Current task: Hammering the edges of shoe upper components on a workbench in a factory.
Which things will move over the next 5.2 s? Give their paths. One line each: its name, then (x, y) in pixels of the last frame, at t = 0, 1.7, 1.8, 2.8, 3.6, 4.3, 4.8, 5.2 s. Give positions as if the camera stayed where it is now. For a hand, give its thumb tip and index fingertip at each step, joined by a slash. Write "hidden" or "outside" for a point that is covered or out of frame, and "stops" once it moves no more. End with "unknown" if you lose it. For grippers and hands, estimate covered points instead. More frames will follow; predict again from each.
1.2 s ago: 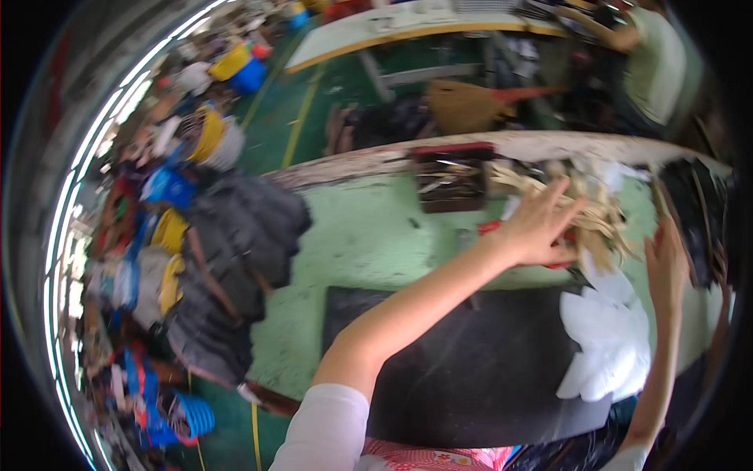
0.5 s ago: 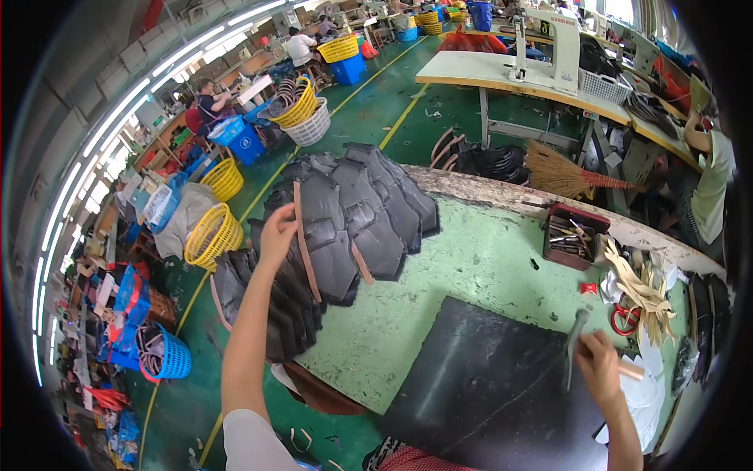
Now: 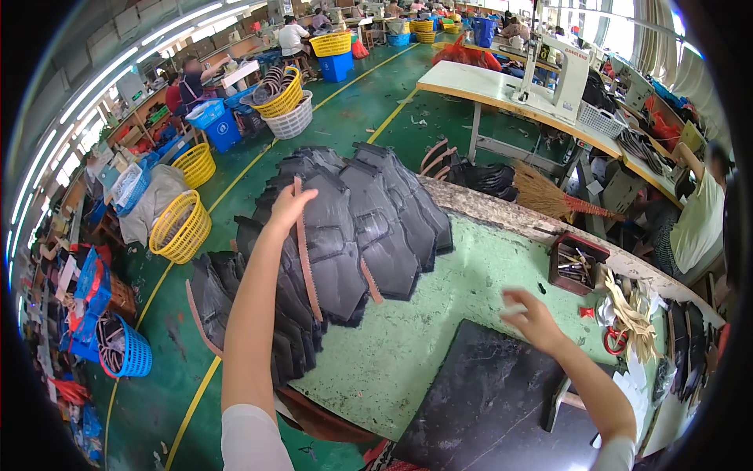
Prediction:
metal hammer with wooden handle: (562, 400) (562, 400) (562, 400) (568, 396) (561, 447) (541, 460) (558, 441) (553, 444)
black shoe upper with tan trim: (332, 245) (538, 355) (538, 355) (464, 450) outside outside stops
left hand: (314, 191)/(303, 189) (542, 336)/(550, 311) (545, 337)/(553, 312) (461, 447)/(487, 421) (503, 434)/(512, 429) (493, 440)/(507, 433) (492, 448)/(502, 443) (489, 451)/(500, 444)
right hand: (500, 317)/(505, 292) (577, 341)/(573, 329) (572, 342)/(570, 329) (577, 387)/(582, 372) (536, 458)/(544, 453) (533, 463)/(539, 447) (537, 449)/(546, 434) (530, 455)/(541, 445)

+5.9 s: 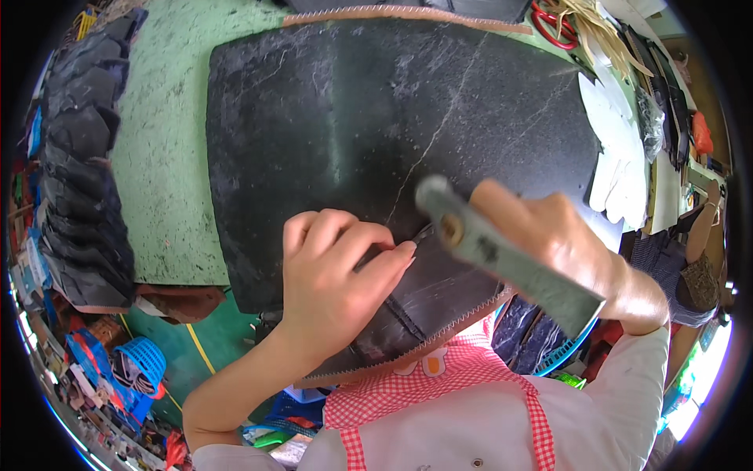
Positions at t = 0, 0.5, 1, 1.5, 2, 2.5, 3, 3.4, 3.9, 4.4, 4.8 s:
metal hammer with wooden handle: (506, 257) (482, 254) (462, 264) (433, 299) (502, 269) (487, 249) (457, 292) (462, 262) (436, 279) (492, 269) (478, 246)
black shoe upper with tan trim: (400, 312) (394, 311) (380, 314) (385, 312) (429, 277) (432, 289) (422, 298) (426, 297) (421, 305) (455, 274) (452, 273)
left hand: (395, 266)/(398, 253) (374, 276)/(381, 270) (353, 275)/(359, 263) (341, 282)/(345, 274) (395, 243)/(393, 233) (387, 255)/(387, 250) (368, 262)/(376, 253) (358, 269)/(362, 260) (351, 283)/(353, 276) (381, 240)/(382, 224) (374, 265)/(377, 256)
right hand: (473, 251)/(478, 220) (463, 271)/(457, 236) (438, 274)/(442, 252) (416, 291)/(419, 269) (466, 268)/(468, 241) (464, 265)/(457, 217) (448, 269)/(444, 242) (439, 264)/(436, 238) (414, 278)/(420, 259) (461, 263)/(470, 240) (454, 271)/(442, 231)

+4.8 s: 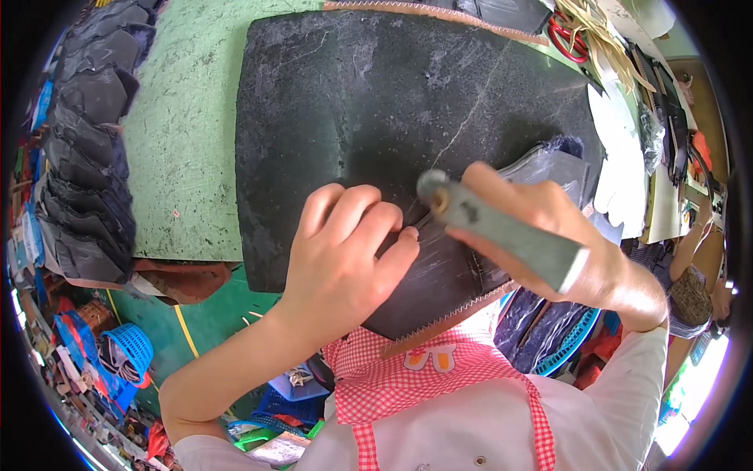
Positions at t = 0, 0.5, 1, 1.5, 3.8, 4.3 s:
metal hammer with wooden handle: (504, 231) (464, 253) (419, 319) (444, 297) (674, 348) (674, 348)
black shoe upper with tan trim: (465, 265) (455, 280) (467, 258) (465, 263) (197, 160) (197, 160)
black shoe upper with tan trim: (459, 8) (459, 8) (459, 8) (459, 8) outside (376, 91)
left hand: (394, 250)/(400, 240) (365, 257)/(370, 244) (368, 277)/(374, 268) (374, 282)/(374, 275) outside (363, 61)/(345, 70)
right hand: (477, 256)/(470, 216) (452, 260)/(450, 231) (441, 284)/(444, 259) (448, 291)/(450, 254) unknown

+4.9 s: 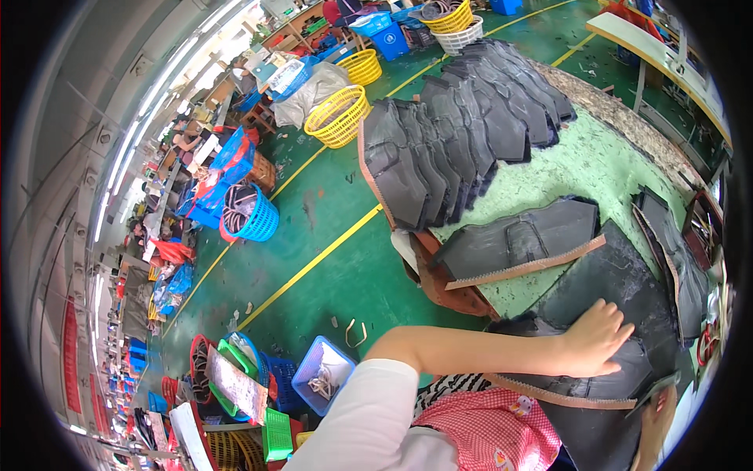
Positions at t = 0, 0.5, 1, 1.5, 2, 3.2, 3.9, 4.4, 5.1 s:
metal hammer with wooden handle: (653, 398) (639, 413) (566, 460) (569, 445) (555, 448) (530, 450) (538, 442) (529, 434) (607, 443)
black shoe upper with tan trim: (571, 365) (554, 388) (563, 387) (567, 383) (562, 392) (542, 399) (540, 387) (533, 383) (568, 399)
left hand: (610, 355)/(629, 323) (602, 395)/(617, 381) (598, 373)/(609, 368) (593, 366)/(608, 367) (584, 366)/(600, 359) (561, 378)/(576, 378) (547, 361)/(564, 360) (540, 358)/(555, 354) (572, 374)/(579, 369)
right hand: (649, 410)/(662, 384) (617, 440)/(629, 418) (590, 437)/(605, 422) (613, 408)/(626, 398) (603, 410)/(615, 400) (583, 416)/(595, 401) (577, 403)/(591, 389) (574, 393)/(587, 383) (611, 396)/(624, 376)

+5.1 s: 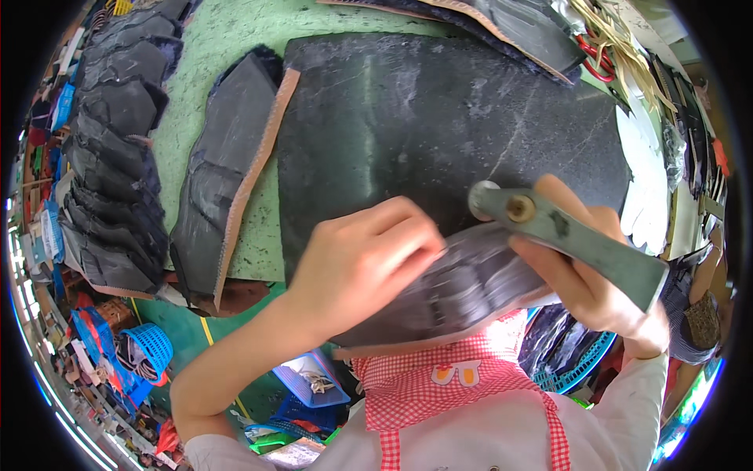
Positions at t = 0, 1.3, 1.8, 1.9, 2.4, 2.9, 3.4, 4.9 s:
metal hammer with wooden handle: (567, 239) (500, 292) (475, 304) (475, 293) (462, 307) (439, 320) (453, 308) (576, 5)
black shoe upper with tan trim: (453, 288) (462, 303) (454, 311) (457, 311) (455, 309) (449, 303) (443, 304) (191, 177)
black shoe upper with tan trim: (488, 16) (488, 16) (488, 16) (488, 16) (488, 16) (488, 16) (488, 16) (482, 33)
left hand: (426, 255)/(429, 246) (405, 269)/(413, 257) (397, 289)/(404, 280) (399, 289)/(404, 280) (361, 290)/(368, 279) (354, 290)/(358, 274) (358, 297)/(361, 289) (505, 99)/(530, 15)
right hand: (511, 255)/(507, 216) (485, 274)/(488, 250) (470, 287)/(476, 256) (466, 289)/(471, 258) (450, 308)/(445, 282) (435, 322)/(433, 286) (433, 322)/(430, 283) (543, 6)/outside

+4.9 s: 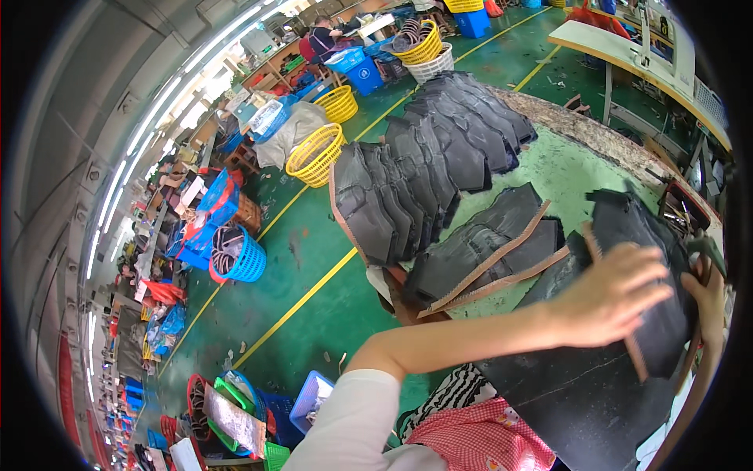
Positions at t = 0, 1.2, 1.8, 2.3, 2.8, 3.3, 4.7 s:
metal hammer with wooden handle: (704, 283) (648, 391) (681, 341) (678, 334) (702, 349) (588, 442) (597, 421)
black shoe upper with tan trim: (645, 288) (609, 302) (635, 329) (608, 334) (517, 400) (544, 405) (535, 406)
black shoe upper with tan trim: hidden hidden hidden (643, 304) (648, 289) stops
left hand: (632, 325)/(659, 291) (614, 406)/(649, 354) (615, 301)/(658, 290) (609, 327)/(616, 336) (557, 388)/(574, 377) (579, 385)/(591, 380) (555, 388)/(567, 381)
right hand: (687, 280)/(694, 263) (660, 350)/(666, 330) (676, 320)/(686, 295) (670, 311)/(684, 296) (689, 324)/(688, 332) (577, 438)/(591, 422) (588, 420)/(599, 402)

